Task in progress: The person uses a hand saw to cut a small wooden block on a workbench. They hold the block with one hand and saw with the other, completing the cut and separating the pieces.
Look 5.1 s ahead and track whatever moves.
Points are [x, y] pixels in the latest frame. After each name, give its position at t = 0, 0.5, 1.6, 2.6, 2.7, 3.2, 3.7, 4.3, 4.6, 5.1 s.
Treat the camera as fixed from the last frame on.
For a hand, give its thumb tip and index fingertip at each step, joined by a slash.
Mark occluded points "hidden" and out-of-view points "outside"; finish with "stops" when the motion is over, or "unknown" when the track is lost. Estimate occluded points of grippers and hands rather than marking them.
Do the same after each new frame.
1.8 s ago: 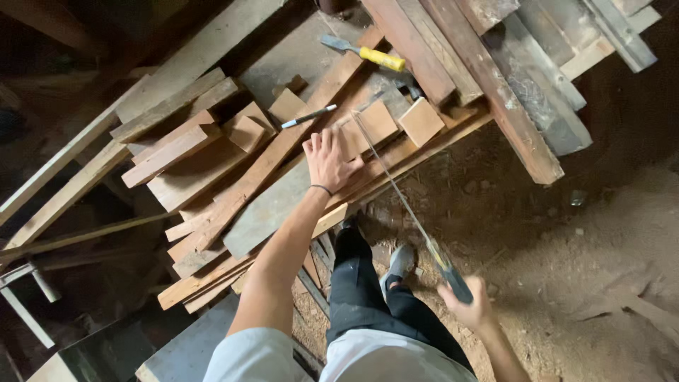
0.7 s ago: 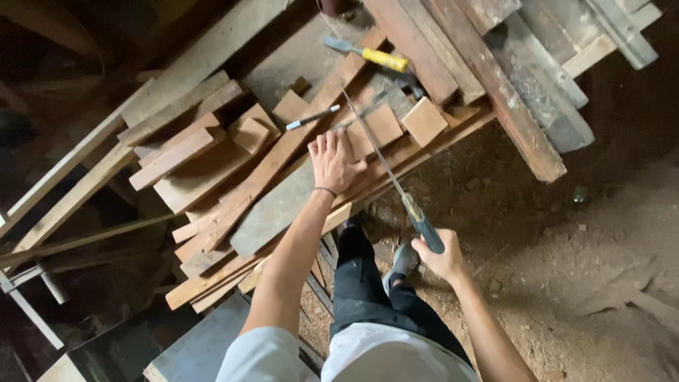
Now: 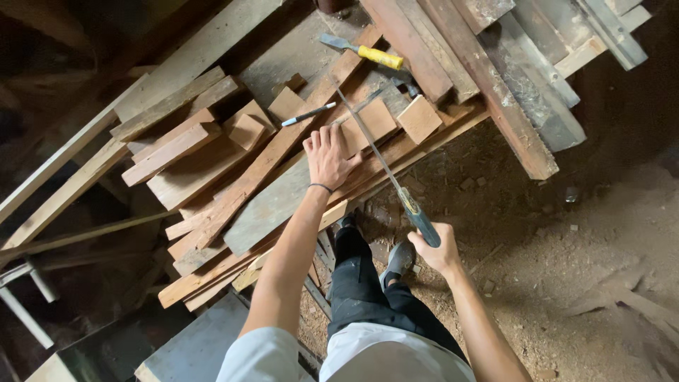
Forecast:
hand saw with dark handle: [389, 175] [383, 168] [393, 160] [425, 30] [426, 17] [396, 22] [359, 36] [335, 57] [343, 50] [440, 27]
reddish wooden block with pencil lines: [346, 136] [345, 136] [342, 140] [334, 107] stops
small wooden offcut block: [378, 119] [378, 119] [378, 119] [369, 59] [364, 55] [299, 82] [297, 102] [261, 111] [265, 102] [263, 97]
left hand: [362, 153]/[336, 122] [360, 154]/[334, 123] [363, 155]/[332, 118] [384, 73]/[357, 53] [374, 69]/[352, 50] [310, 106]/[293, 79] [297, 120]/[294, 91] [281, 141]/[261, 103] [279, 137]/[265, 97] [429, 127]/[412, 77]
right hand: [415, 235]/[424, 245] [409, 234]/[422, 246] [416, 222]/[426, 233] [430, 117]/[442, 133] [428, 100]/[440, 117] [403, 97]/[414, 110] [378, 106]/[392, 117] [363, 117]/[380, 126] [374, 113]/[388, 121] [438, 107]/[450, 122]

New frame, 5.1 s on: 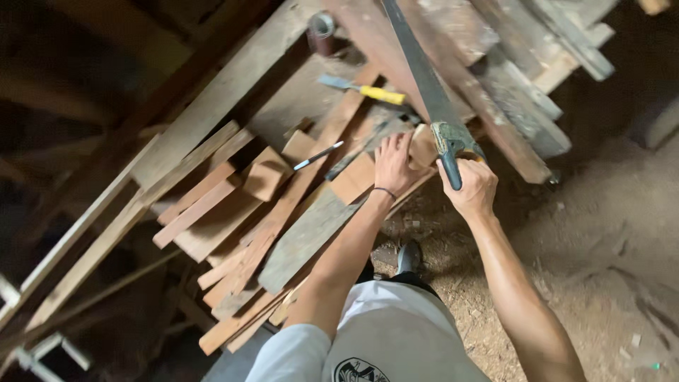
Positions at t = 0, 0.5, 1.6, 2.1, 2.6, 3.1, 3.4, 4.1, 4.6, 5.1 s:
hand saw with dark handle: [433, 95] [444, 100] [382, 106] [417, 123] [411, 150] [414, 178] [400, 184] stops
reddish wooden block with pencil lines: [355, 177] [355, 177] [358, 179] [363, 183] [377, 181] [385, 178] [389, 180] stops
small square wooden block: [422, 146] [400, 143] [275, 182] stops
left hand: [430, 172]/[410, 131] [402, 168]/[383, 126] [382, 195]/[371, 159] [358, 186]/[348, 153] [384, 196]/[355, 170] [386, 192]/[360, 165] stops
right hand: [439, 163]/[451, 175] [444, 167]/[457, 180] [398, 163]/[412, 174] [429, 183]/[444, 199] [428, 212]/[444, 225] [436, 237]/[440, 244] [427, 240]/[432, 249] [427, 242]/[431, 251] [428, 243]/[431, 248] [427, 243]/[427, 246]

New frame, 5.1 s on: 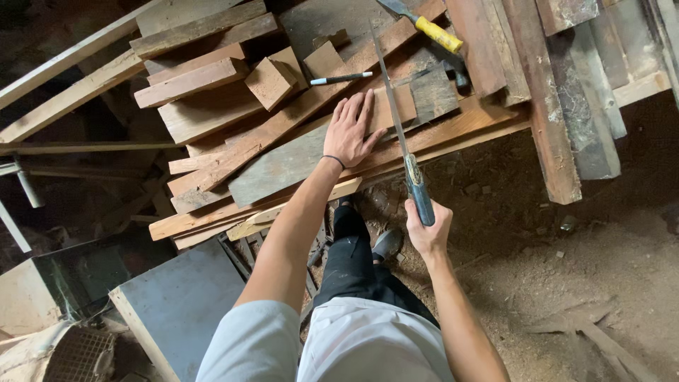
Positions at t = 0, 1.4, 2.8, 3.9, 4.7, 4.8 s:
hand saw with dark handle: [399, 128] [418, 166] [394, 98] [404, 145] [420, 213] [414, 195]
right hand: [409, 201]/[408, 205] [428, 240]/[429, 254] [401, 173]/[404, 187] [417, 223]/[417, 235] [427, 279]/[428, 296] [423, 268]/[424, 285]

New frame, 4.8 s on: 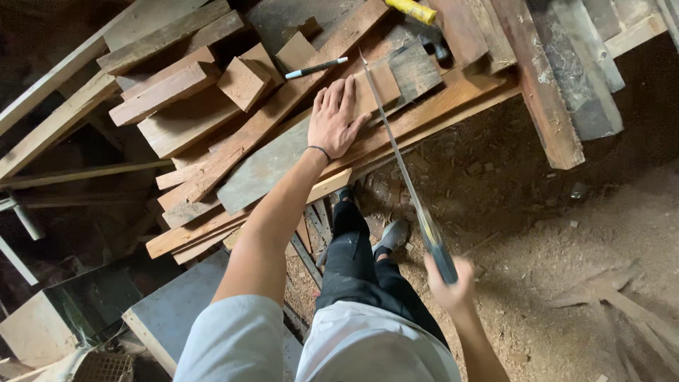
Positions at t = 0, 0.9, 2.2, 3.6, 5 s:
hand saw with dark handle: [408, 183] [403, 165] [416, 202] [388, 133] [421, 200]
right hand: [425, 256]/[428, 273] [422, 240]/[425, 254] [428, 268]/[432, 285] [408, 213]/[412, 229] [439, 266]/[443, 283]

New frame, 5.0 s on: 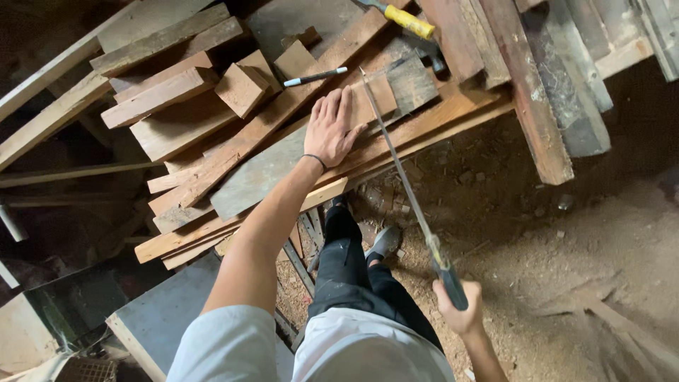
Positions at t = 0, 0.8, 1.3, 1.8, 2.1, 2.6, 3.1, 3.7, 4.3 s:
hand saw with dark handle: [418, 209] [389, 140] [393, 166] [404, 192] [380, 124] [379, 123] [384, 141] [380, 130] [379, 128]
right hand: [435, 275]/[439, 292] [411, 219]/[417, 236] [412, 237]/[418, 255] [421, 257]/[425, 272] [399, 206]/[404, 222] [396, 200]/[403, 219] [405, 221]/[409, 238] [402, 208]/[407, 224] [398, 208]/[403, 224]

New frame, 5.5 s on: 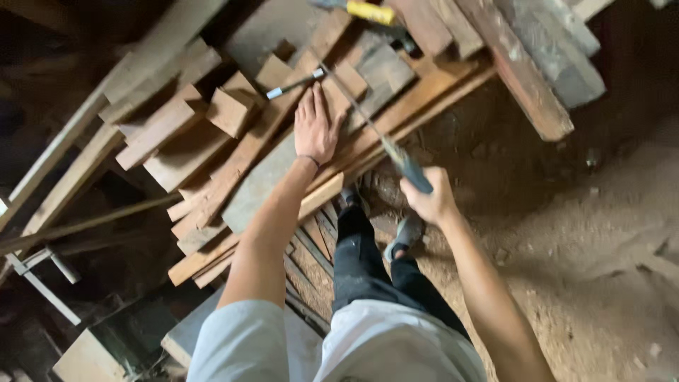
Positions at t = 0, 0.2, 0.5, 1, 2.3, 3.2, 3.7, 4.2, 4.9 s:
hand saw with dark handle: [367, 120] [384, 151] [375, 137] [397, 166] [403, 170] [406, 173] [403, 167] [396, 165] [365, 123]
reddish wooden block with pencil lines: [341, 89] [340, 91] [342, 92] [341, 91] [349, 94] [353, 95] [346, 90] stops
left hand: [343, 111]/[315, 83] [342, 112]/[315, 85] [343, 115]/[316, 87] [342, 116]/[316, 87] [324, 76]/[321, 83] [319, 90]/[317, 100] [320, 107]/[314, 100] [321, 84]/[317, 86] [318, 78]/[321, 89]
right hand: [407, 190]/[415, 204] [420, 220]/[427, 231] [412, 209]/[421, 223] [427, 230]/[438, 242] [436, 241]/[444, 256] [435, 240]/[438, 249] [432, 235]/[436, 246] [427, 228]/[434, 239] [396, 194]/[404, 205]

